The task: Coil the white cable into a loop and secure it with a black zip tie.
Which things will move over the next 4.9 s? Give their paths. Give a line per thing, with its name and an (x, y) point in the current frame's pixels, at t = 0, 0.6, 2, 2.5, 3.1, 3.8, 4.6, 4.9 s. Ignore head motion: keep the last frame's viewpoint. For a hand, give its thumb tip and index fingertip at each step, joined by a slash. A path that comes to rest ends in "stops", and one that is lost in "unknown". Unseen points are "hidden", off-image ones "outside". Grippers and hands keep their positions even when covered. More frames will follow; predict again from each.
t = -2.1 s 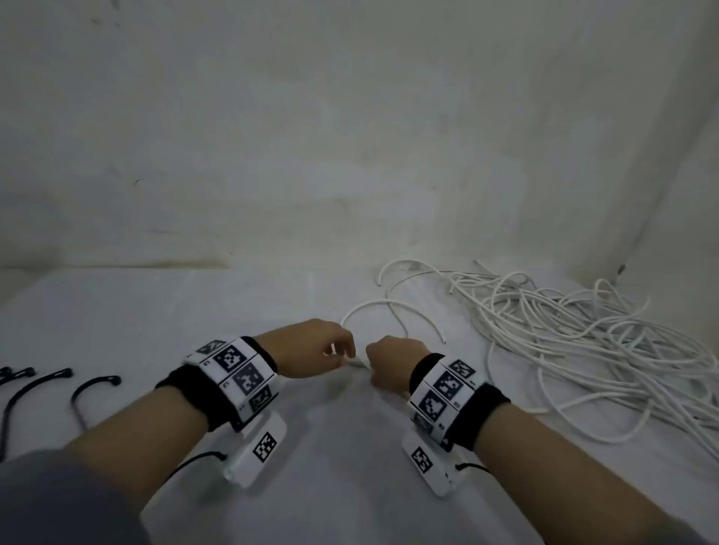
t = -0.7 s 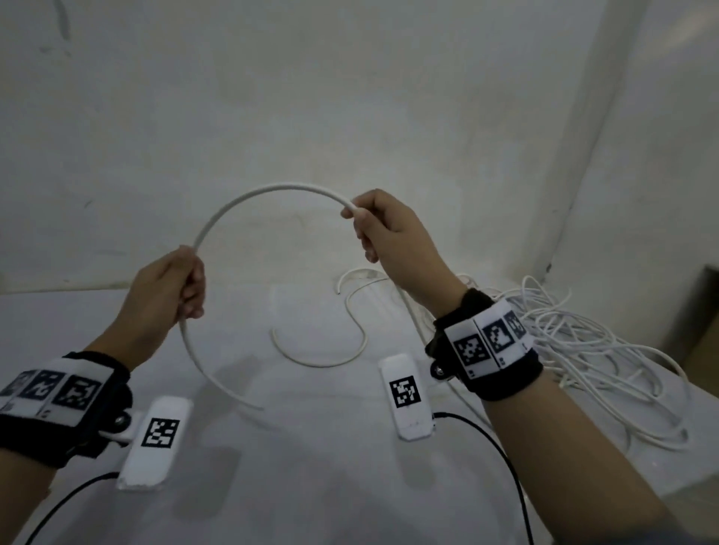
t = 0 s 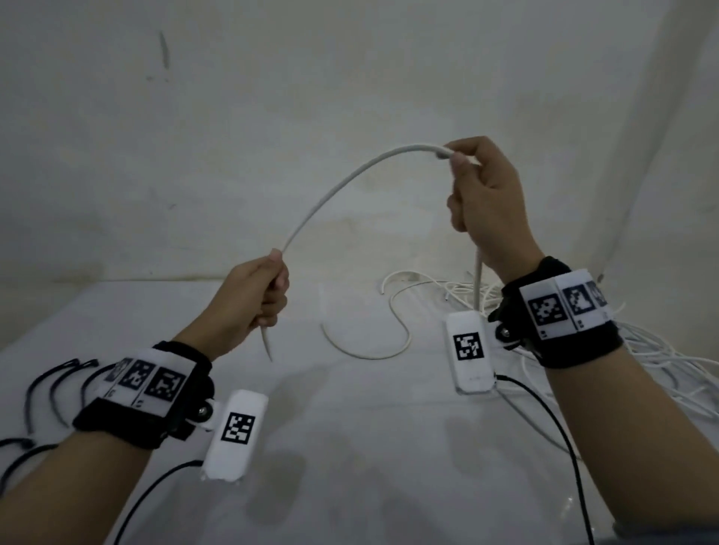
white cable: (376, 160) (284, 286) (278, 224) (170, 201) (222, 260) (268, 310) (302, 334) (285, 334)
left hand: (277, 246)/(276, 283) (191, 200)/(212, 225) (210, 217)/(216, 248) (83, 192)/(90, 217) (161, 207)/(177, 235) (240, 258)/(264, 286) (275, 303)/(277, 327) (256, 307)/(259, 331)
right hand: (455, 152)/(444, 157) (377, 341)/(319, 326) (393, 259)/(388, 277) (344, 299)/(334, 305) (343, 338)/(318, 347) (271, 282)/(257, 285) (302, 284)/(307, 301) (294, 287)/(297, 306)

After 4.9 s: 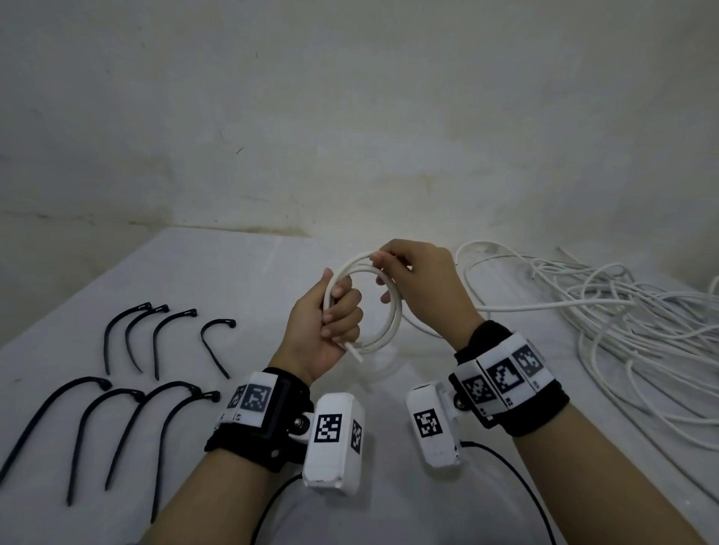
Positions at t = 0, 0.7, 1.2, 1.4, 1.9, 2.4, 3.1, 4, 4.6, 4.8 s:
white cable: (364, 303) (331, 289) (337, 303) (360, 308) (348, 300) (389, 350) (397, 349) (380, 329) (381, 324) (373, 322)
left hand: (332, 268)/(338, 298) (296, 266)/(297, 287) (309, 269)/(312, 294) (333, 268)/(338, 299) (312, 259)/(323, 290) (377, 283)/(405, 321) (390, 297)/(388, 332) (369, 282)/(399, 306) (357, 277)/(353, 309) (354, 276)/(345, 310)
right hand: (377, 249)/(378, 271) (492, 298)/(466, 286) (425, 330)/(417, 344) (395, 352)/(397, 370) (399, 358)/(404, 366) (378, 356)/(395, 338) (532, 341)/(531, 346) (536, 292)/(532, 299) (512, 243)/(505, 232) (514, 244)/(506, 244)

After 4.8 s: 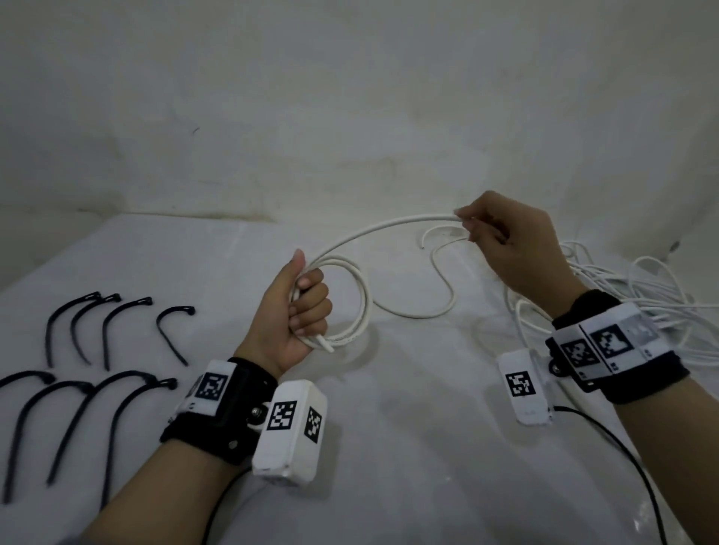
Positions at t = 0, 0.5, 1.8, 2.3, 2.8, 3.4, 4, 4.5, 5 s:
white cable: (333, 300) (311, 284) (373, 324) (384, 353) (387, 346) (372, 318) (370, 312) (339, 295) (351, 303)
left hand: (309, 252)/(303, 289) (270, 237)/(274, 277) (364, 273)/(368, 305) (392, 294)/(403, 337) (386, 292)/(375, 323) (345, 269)/(379, 288) (345, 262)/(376, 286) (313, 249)/(345, 271) (320, 261)/(359, 279)
right hand: (469, 219)/(461, 219) (460, 281)/(449, 279) (389, 356)/(380, 331) (402, 333)/(421, 325) (489, 338)/(489, 338) (525, 264)/(531, 265) (565, 192)/(557, 189) (522, 358)/(518, 358) (591, 164)/(586, 154)

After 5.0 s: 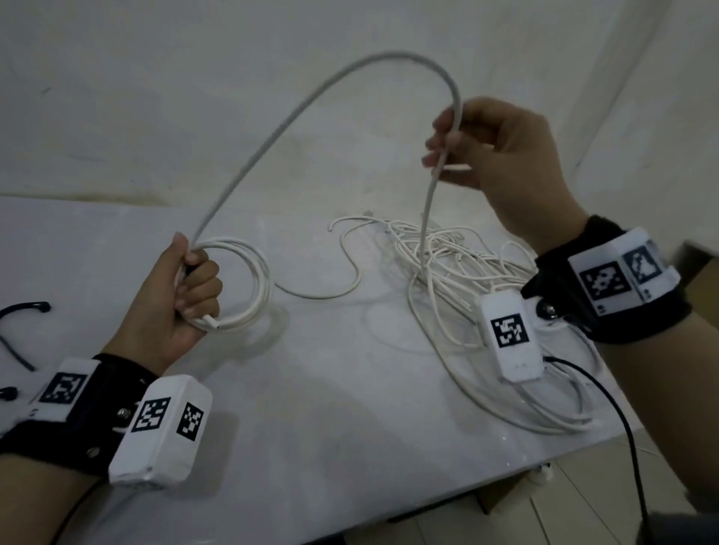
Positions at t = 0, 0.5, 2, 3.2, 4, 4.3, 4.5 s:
white cable: (230, 282) (214, 281) (215, 282) (234, 282) (233, 272) (230, 279) (229, 280)
left hand: (202, 242)/(242, 258) (170, 235)/(175, 263) (167, 233)/(177, 262) (180, 224)/(198, 265) (189, 239)/(197, 260) (188, 242)/(195, 264) (186, 246)/(191, 265)
right hand: (447, 143)/(438, 132) (431, 270)/(429, 278) (479, 220)/(467, 221) (266, 241)/(287, 228) (259, 246)/(260, 247) (276, 241)/(282, 254) (308, 243)/(300, 242)

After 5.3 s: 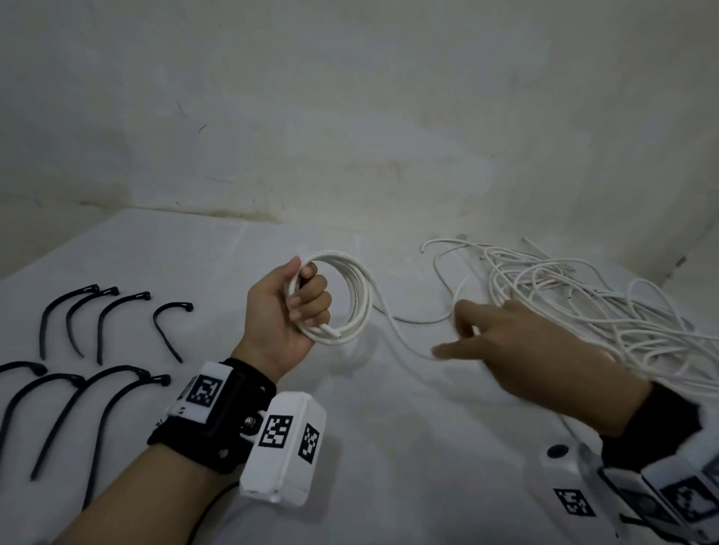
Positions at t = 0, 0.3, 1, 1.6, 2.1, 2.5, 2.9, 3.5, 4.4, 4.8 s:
white cable: (333, 297) (344, 308) (369, 335) (351, 313) (359, 303) (359, 306) (355, 305) (366, 284) (397, 267) (388, 274)
left hand: (308, 262)/(305, 277) (326, 267)/(323, 284) (360, 295)/(371, 311) (310, 248)/(328, 289) (353, 264)/(336, 283) (336, 257)/(335, 286) (332, 255)/(331, 286) (389, 342)/(397, 363) (347, 273)/(347, 241) (344, 284)/(354, 243)
right hand: (490, 351)/(435, 352) (379, 351)/(378, 344) (350, 305)/(352, 299) (376, 261)/(367, 261) (376, 268)/(363, 246) (386, 252)/(358, 257) (387, 239)/(367, 285) (421, 226)/(410, 276) (463, 232)/(439, 272) (438, 241)/(426, 282)

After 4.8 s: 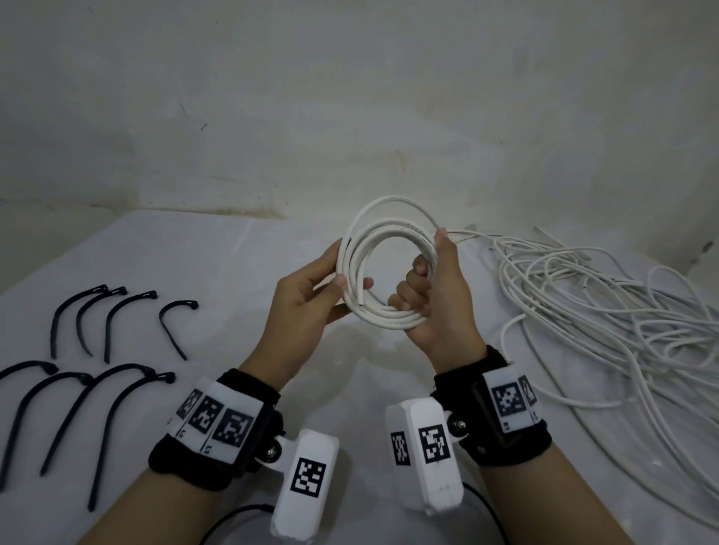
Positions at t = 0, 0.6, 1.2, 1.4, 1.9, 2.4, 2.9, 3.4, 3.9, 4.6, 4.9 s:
white cable: (389, 267) (355, 296) (364, 303) (361, 302) (350, 294) (355, 299) (357, 299) (349, 296) (353, 290) (330, 274) (349, 285)
left hand: (343, 278)/(353, 236) (335, 261)/(333, 234) (328, 262)/(351, 256) (326, 263)/(347, 256) (315, 255)/(337, 253) (321, 256)/(343, 254) (322, 257)/(345, 255) (313, 254)/(336, 254) (317, 246)/(339, 264) (265, 228)/(319, 247) (303, 238)/(340, 266)
right hand: (440, 231)/(428, 275) (389, 242)/(386, 287) (400, 242)/(405, 224) (384, 256)/(382, 244) (391, 263)/(370, 249) (392, 285)/(384, 290) (385, 286)/(373, 285) (379, 276)/(360, 273) (371, 263)/(364, 252) (354, 232)/(332, 232) (385, 242)/(361, 251)

